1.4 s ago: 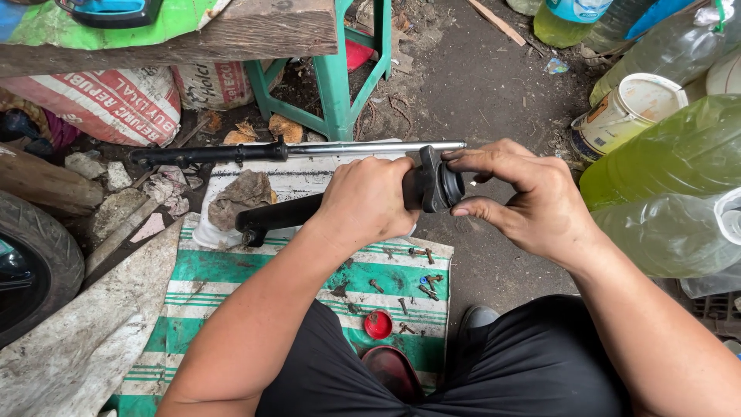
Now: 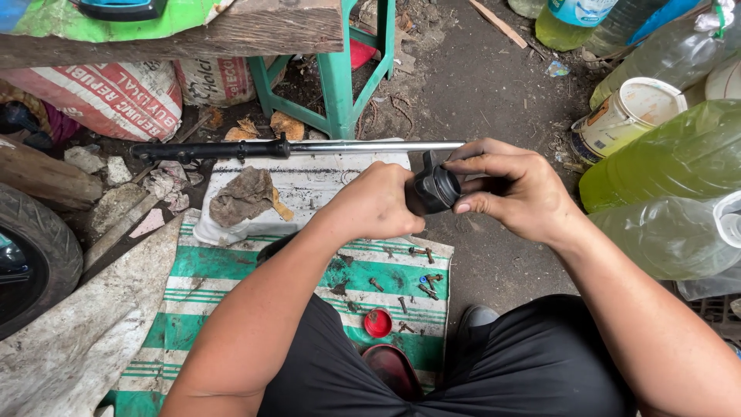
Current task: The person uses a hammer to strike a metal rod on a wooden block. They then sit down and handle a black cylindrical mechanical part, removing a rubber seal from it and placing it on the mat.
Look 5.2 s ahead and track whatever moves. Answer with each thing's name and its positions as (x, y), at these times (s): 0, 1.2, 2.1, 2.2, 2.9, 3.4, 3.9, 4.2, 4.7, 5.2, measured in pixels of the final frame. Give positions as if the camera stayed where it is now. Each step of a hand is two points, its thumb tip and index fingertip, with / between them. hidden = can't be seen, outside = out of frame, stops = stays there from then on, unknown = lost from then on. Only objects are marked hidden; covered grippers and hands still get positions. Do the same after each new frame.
black fork outer tube: (353, 214) (353, 215) (358, 207) (357, 208) (355, 212) (364, 211) (366, 215) (368, 212) (369, 212) (372, 217)
black rubber seal ring: (446, 185) (436, 182) (490, 144) (494, 146) (522, 188) (480, 170) (475, 153) (441, 176) (436, 176) (438, 185)
left hand: (418, 224)/(412, 213) (414, 218)/(405, 211) (411, 206)/(403, 200) (413, 208)/(405, 205) (410, 215)/(400, 210) (410, 214)/(400, 210) (416, 217)/(404, 215) (424, 216)/(407, 214) (426, 211)/(411, 210) (430, 223)/(414, 215)
right hand: (455, 209)/(450, 171) (444, 196)/(436, 191) (517, 129)/(502, 141) (518, 130)/(504, 143) (548, 166)/(536, 182) (505, 175)/(497, 182) (488, 159)/(481, 166) (456, 181)/(454, 186) (451, 184)/(450, 188) (448, 194)/(450, 194)

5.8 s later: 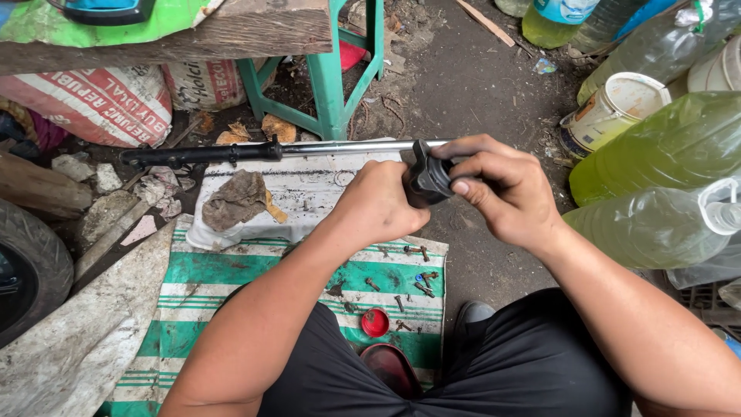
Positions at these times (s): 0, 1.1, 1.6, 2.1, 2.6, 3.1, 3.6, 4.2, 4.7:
black fork outer tube: (365, 211) (346, 212) (398, 216) (394, 220) (393, 224) (396, 219) (400, 217) (354, 219) (359, 188)
black rubber seal ring: (441, 175) (439, 173) (435, 218) (419, 217) (416, 215) (452, 196) (459, 205) (464, 215) hidden
left hand: (423, 211)/(410, 204) (408, 205)/(399, 192) (413, 244)/(403, 230) (411, 253)/(391, 238) (418, 259)/(417, 251) (433, 232)/(412, 230) (430, 230)/(414, 226) (419, 238)/(409, 222) (381, 209)/(372, 161)
right hand: (448, 183)/(450, 187) (448, 183)/(448, 185) (469, 175)/(463, 164) (458, 182)/(448, 174) (452, 187)/(444, 181) (455, 196)/(446, 179) (455, 195)/(449, 184) (465, 171)/(426, 197) (421, 206)/(421, 197)

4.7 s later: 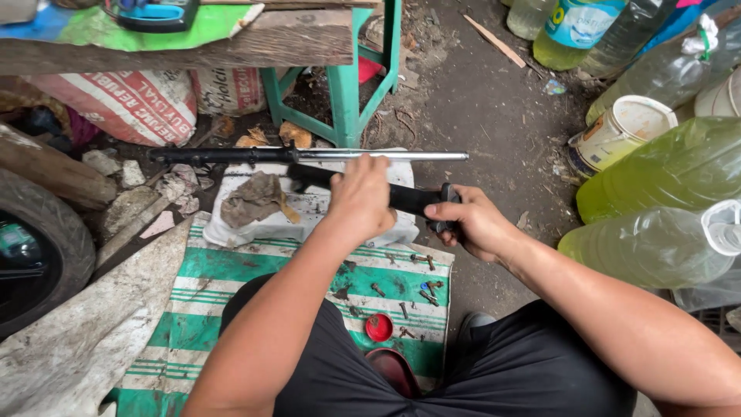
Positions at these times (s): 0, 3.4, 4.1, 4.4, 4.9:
black fork outer tube: (373, 192) (263, 154) (285, 156) (282, 155) (295, 161)
black rubber seal ring: hidden (361, 189) (375, 191) (381, 192) (390, 194)
left hand: (391, 214)/(385, 170) (258, 122)/(262, 128) (302, 135)/(300, 145) (298, 136)/(296, 144) (304, 138)/(302, 145)
right hand: (429, 210)/(429, 204) outside (385, 184)/(388, 197) (374, 183)/(385, 189) (366, 216)/(392, 181)

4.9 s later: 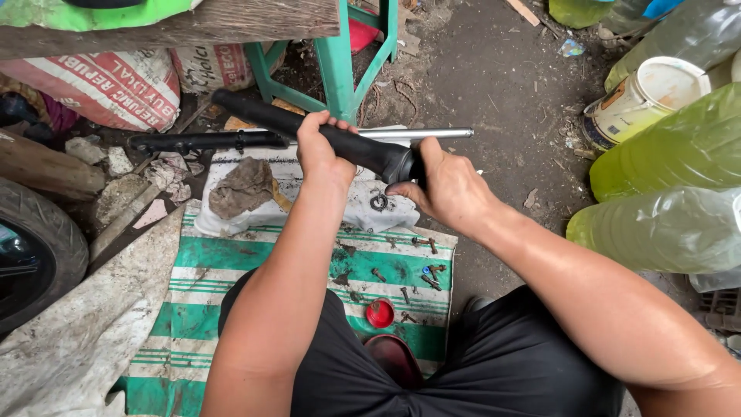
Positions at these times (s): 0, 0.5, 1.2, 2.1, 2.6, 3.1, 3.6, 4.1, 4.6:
black fork outer tube: (318, 134) (318, 137) (341, 166) (378, 175) (382, 181) (374, 184) (377, 185) (377, 188) (380, 193)
black rubber seal ring: (418, 167) (451, 166) (450, 169) (443, 179) (434, 193) (430, 187) (432, 193) stops
left hand: (326, 110)/(324, 117) (319, 107)/(320, 118) (384, 162)/(359, 167) (420, 175)/(404, 185) (432, 188)/(408, 192) (423, 192)/(398, 192) (424, 195)/(402, 191) (420, 197)/(398, 192) (417, 196)/(402, 194)
right hand: (394, 190)/(420, 154) (467, 177)/(435, 149) (457, 171)/(445, 159) (448, 191)/(435, 149) (442, 192)/(433, 172) (437, 185)/(433, 171) (438, 183)/(436, 176) (444, 189)/(437, 180) (435, 184)/(439, 187)

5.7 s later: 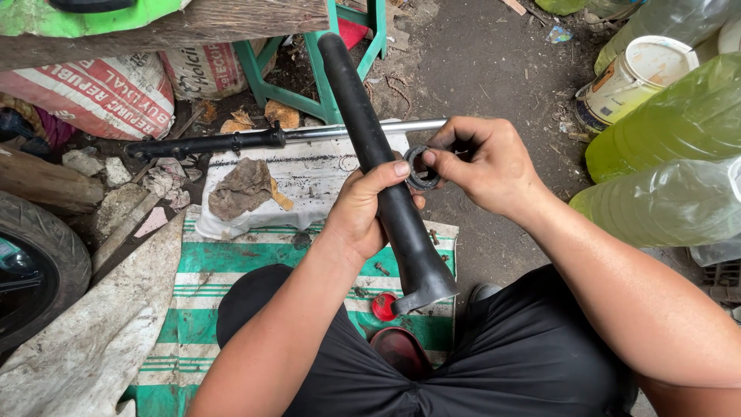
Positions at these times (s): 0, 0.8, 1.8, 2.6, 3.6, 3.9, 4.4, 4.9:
black fork outer tube: (379, 171) (387, 174) (360, 152) (388, 161) (385, 169) (387, 170) (390, 171) (394, 169)
black rubber seal ring: (423, 168) (418, 163) (401, 148) (409, 178) (411, 158) (413, 159) (418, 157) (421, 157)
left hand: (408, 169)/(401, 166) (392, 150)/(408, 162) (387, 146)/(386, 145) (392, 163)/(410, 164) (390, 136)/(404, 158) (390, 133)/(407, 158) (395, 132)/(409, 158) (400, 133)/(413, 157)
right hand: (430, 157)/(434, 159) (430, 165)/(437, 149) (421, 220)/(391, 171) (426, 178)/(417, 166) (435, 153)/(435, 151) (434, 154)/(436, 151) (439, 152)/(442, 151) (443, 151)/(446, 150)

